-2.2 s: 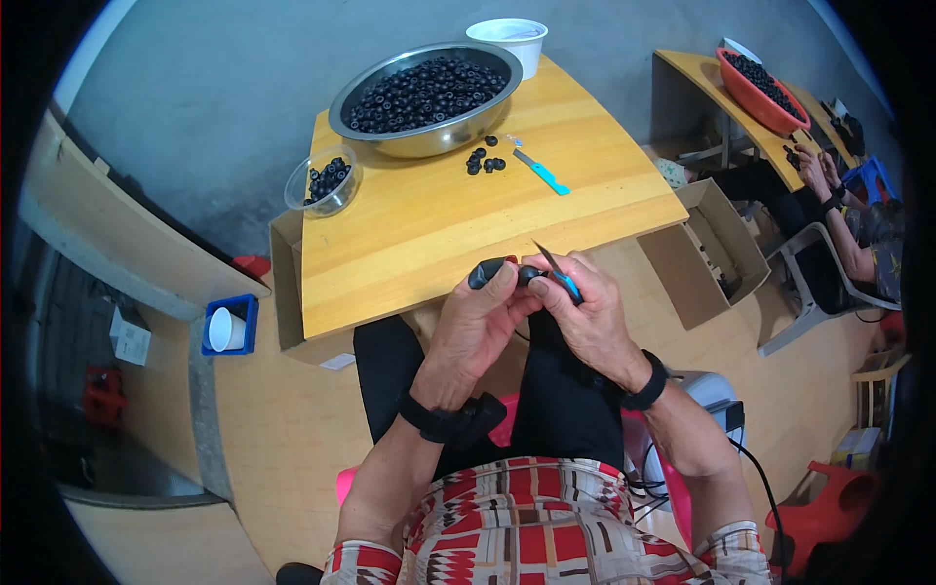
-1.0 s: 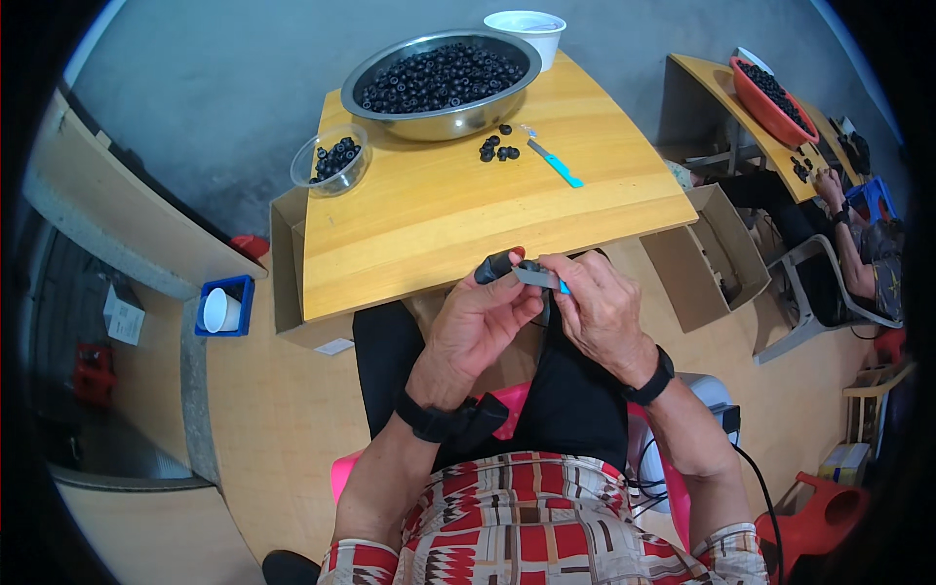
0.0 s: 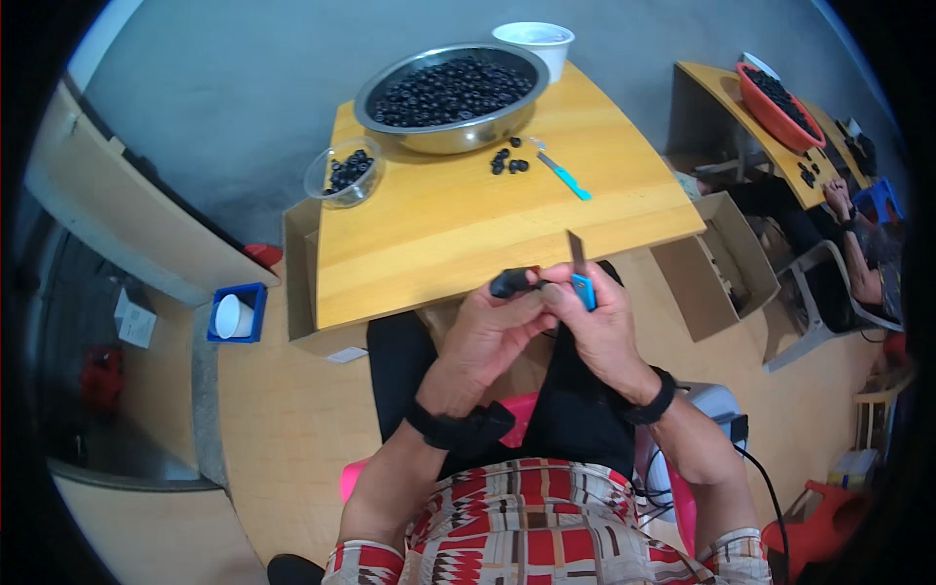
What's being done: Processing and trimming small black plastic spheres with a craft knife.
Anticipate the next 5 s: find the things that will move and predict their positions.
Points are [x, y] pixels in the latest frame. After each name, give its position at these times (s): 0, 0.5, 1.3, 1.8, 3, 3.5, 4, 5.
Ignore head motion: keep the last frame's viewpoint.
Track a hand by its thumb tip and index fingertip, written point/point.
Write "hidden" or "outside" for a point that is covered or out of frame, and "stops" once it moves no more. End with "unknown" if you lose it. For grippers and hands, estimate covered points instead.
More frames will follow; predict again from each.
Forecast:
blue-handled craft knife: [581, 275] [592, 246] [614, 264] [610, 265] [576, 273] [569, 271] [585, 257] [575, 283]
small black plastic sphere: [541, 285] [475, 219] hidden hidden hidden hidden hidden hidden
small black plastic sphere: [497, 170] [497, 170] [498, 171] hidden [554, 250] [543, 246] [549, 248] [546, 256]
left hand: [536, 293]/[536, 274] [464, 224]/[465, 215] [496, 185]/[488, 166] [506, 202]/[492, 202] [541, 261]/[555, 250] [532, 258]/[541, 249] [536, 258]/[539, 246] [528, 260]/[544, 251]
right hand: [549, 290]/[543, 274] [571, 252]/[558, 256] [591, 268]/[578, 274] [589, 269]/[577, 276] [586, 281]/[577, 255] [577, 278]/[569, 252] [562, 269]/[558, 254] [576, 287]/[570, 264]

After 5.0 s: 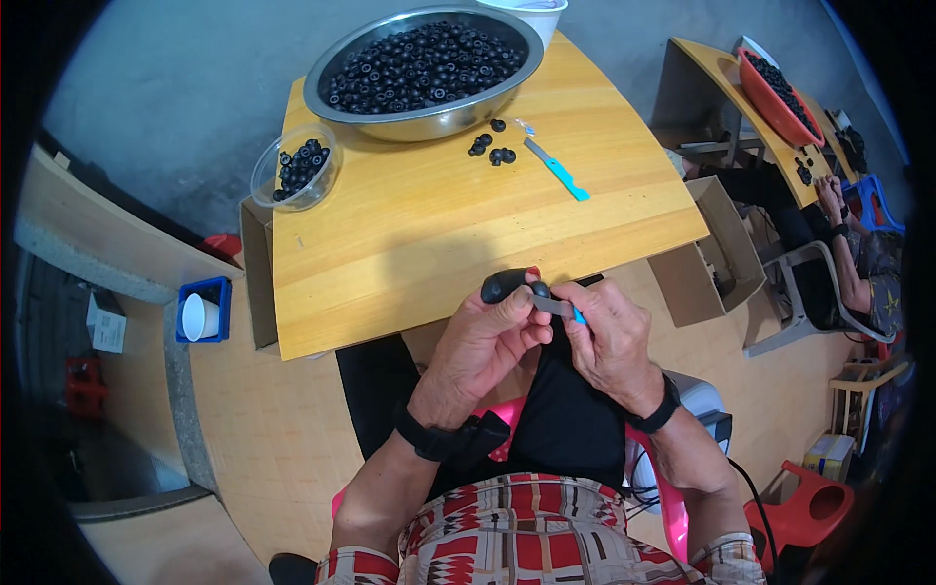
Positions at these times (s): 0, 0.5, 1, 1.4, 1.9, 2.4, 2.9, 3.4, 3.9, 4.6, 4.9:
blue-handled craft knife: [569, 310] [567, 310] [575, 282] [576, 289] [609, 263] [606, 275] [606, 279] [585, 283] [569, 313] [558, 312] [555, 288]
small black plastic sphere: [541, 291] [538, 294] [544, 322] [540, 302] [395, 185] hidden hidden hidden hidden hidden hidden
small black plastic sphere: [477, 148] [477, 148] [477, 148] [477, 148] [477, 148] [495, 181] [513, 218] [534, 263] [542, 286] [543, 306] [534, 320]
left hand: [517, 288]/[534, 274] [520, 298]/[530, 280] [521, 306]/[531, 300] [523, 306]/[529, 296] [374, 192]/[386, 191] [486, 175]/[477, 162] [469, 182]/[458, 168] [516, 268]/[525, 246] [526, 288]/[544, 267] [521, 305]/[537, 295] [517, 313]/[530, 308]
right hand: [570, 312]/[566, 290] [568, 314]/[564, 287] [578, 296]/[573, 272] [551, 305]/[535, 290] [591, 271]/[569, 269] [593, 280]/[571, 285] [592, 286]/[570, 290] [573, 288]/[568, 277] [571, 313]/[567, 290] [564, 319]/[564, 294] [567, 302]/[565, 283]

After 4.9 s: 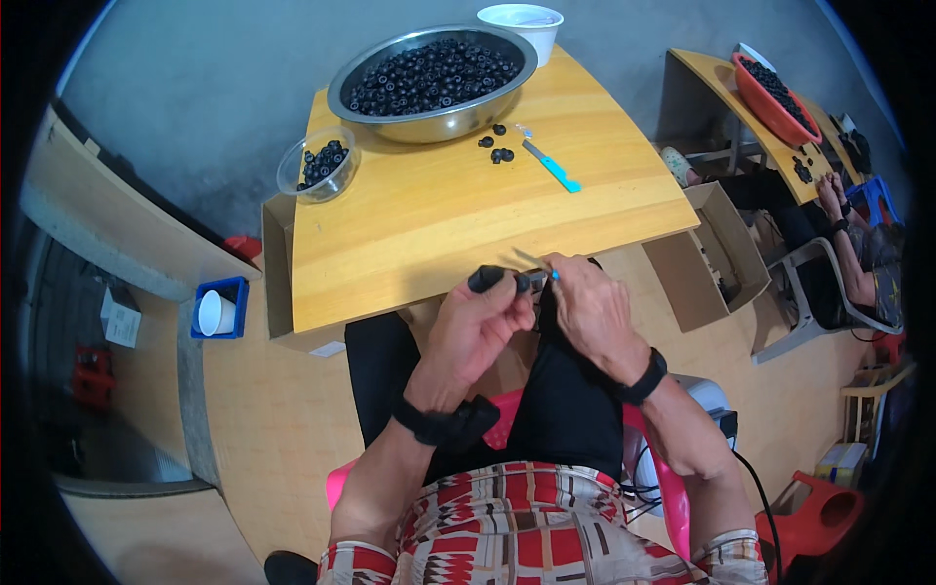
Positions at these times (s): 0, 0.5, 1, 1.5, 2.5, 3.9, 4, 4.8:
blue-handled craft knife: [547, 268] [569, 276] [567, 292] [553, 296] [566, 269] [606, 247] [606, 247] [566, 261]
small black plastic sphere: [496, 156] [496, 156] [496, 156] [496, 156] [496, 156] [496, 156] [494, 155] [536, 230]
left hand: [507, 280]/[519, 276] [519, 276]/[527, 263] [509, 281]/[520, 265] [512, 292]/[517, 267] [513, 297]/[507, 282] [496, 170]/[485, 154] [496, 169]/[485, 153] [518, 233]/[532, 225]
right hand: [559, 280]/[555, 262] [542, 287]/[539, 260] [547, 293]/[541, 270] [557, 297]/[549, 271] [541, 288]/[529, 274] [585, 254]/[568, 258] [585, 253]/[569, 257] [570, 273]/[569, 248]

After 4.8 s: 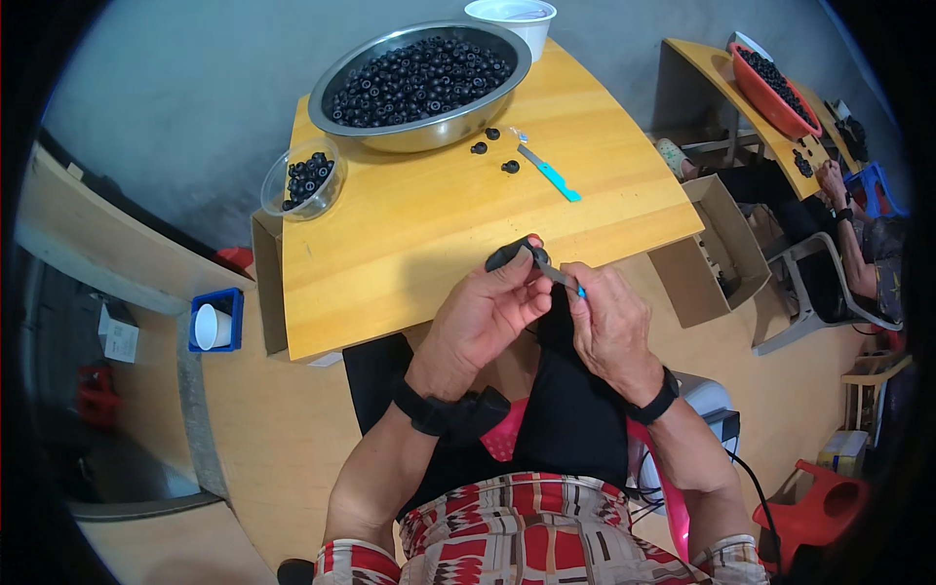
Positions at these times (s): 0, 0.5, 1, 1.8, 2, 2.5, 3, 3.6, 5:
blue-handled craft knife: [570, 282] [560, 293] [579, 269] [581, 308] [579, 317] [558, 316] [556, 316] [579, 293] [597, 275]
small black plastic sphere: [540, 256] [535, 276] [543, 305] [539, 308] [533, 309] [532, 312] [530, 316] [539, 324] hidden
left hand: [520, 256]/[535, 245] [526, 288]/[540, 274] [520, 293]/[532, 282] [523, 301]/[544, 293] [522, 306]/[536, 291] [516, 316]/[528, 293] [516, 323]/[521, 308] [532, 326]/[529, 313] [522, 166]/[504, 132]
right hand: [574, 294]/[574, 269] [569, 305]/[563, 275] [582, 286]/[577, 262] [558, 311]/[553, 287] [560, 320]/[553, 300] [563, 318]/[557, 295] [565, 314]/[557, 290] [557, 309]/[535, 304] [584, 282]/[563, 287]

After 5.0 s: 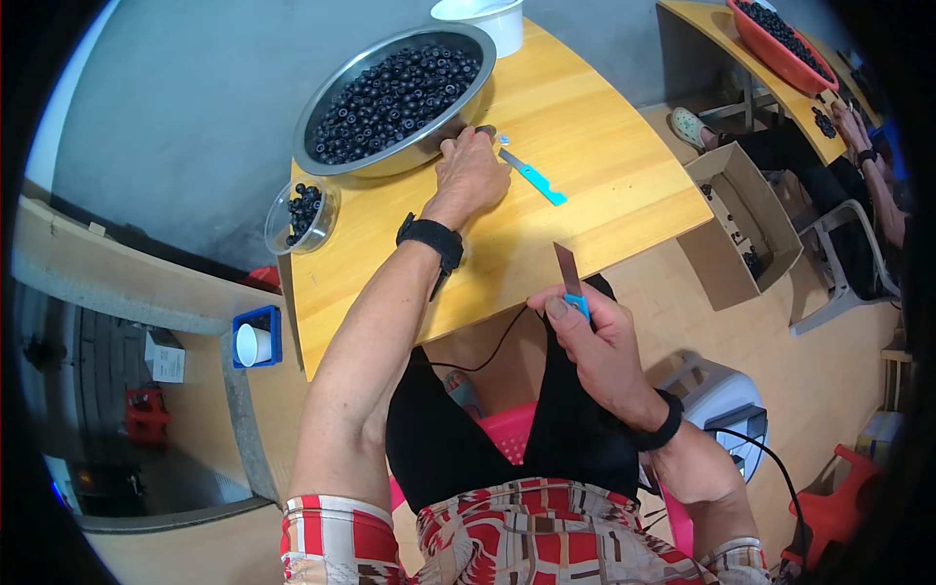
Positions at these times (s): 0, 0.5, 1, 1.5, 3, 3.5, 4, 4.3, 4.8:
blue-handled craft knife: [573, 292] [584, 291] [586, 283] [578, 289] [531, 327] [550, 308] [542, 319] [532, 313] [521, 345]
small black plastic sphere: [440, 179] [440, 179] [440, 179] [476, 253] [497, 336] [486, 347] [495, 350] [498, 356] [481, 347]
left hand: [510, 169]/[488, 136] [482, 197]/[477, 177] [445, 232]/[433, 209] [485, 262]/[477, 252] [490, 334]/[496, 316] [488, 345]/[484, 326] [478, 325]/[502, 314] [481, 335]/[507, 330] [469, 343]/[493, 322]
right hand: [556, 303]/[539, 307] [563, 303]/[547, 306] [564, 294]/[549, 298] [558, 299]/[548, 301] [545, 331]/[531, 312] [537, 317]/[533, 298] [510, 342]/[505, 332] [511, 333]/[506, 332] [530, 344]/[515, 326]

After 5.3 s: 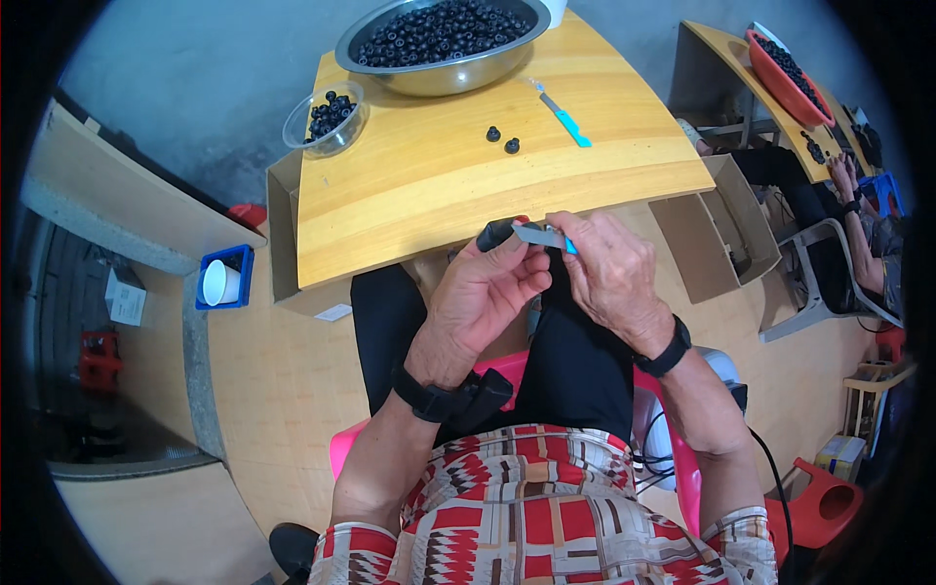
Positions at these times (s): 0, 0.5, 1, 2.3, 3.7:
blue-handled craft knife: [559, 241] [560, 243] [555, 247] [596, 204] [558, 239]
small black plastic sphere: [493, 135] [493, 135] [493, 135] [493, 135] [523, 217]
left hand: [508, 237]/[526, 223] [513, 240]/[525, 228] [513, 245]/[523, 231] [336, 98]/[344, 99] [510, 224]/[517, 201]
right hand: [566, 251]/[562, 221] [567, 251]/[563, 222] [563, 253]/[557, 224] [579, 209]/[565, 219] [565, 252]/[563, 230]

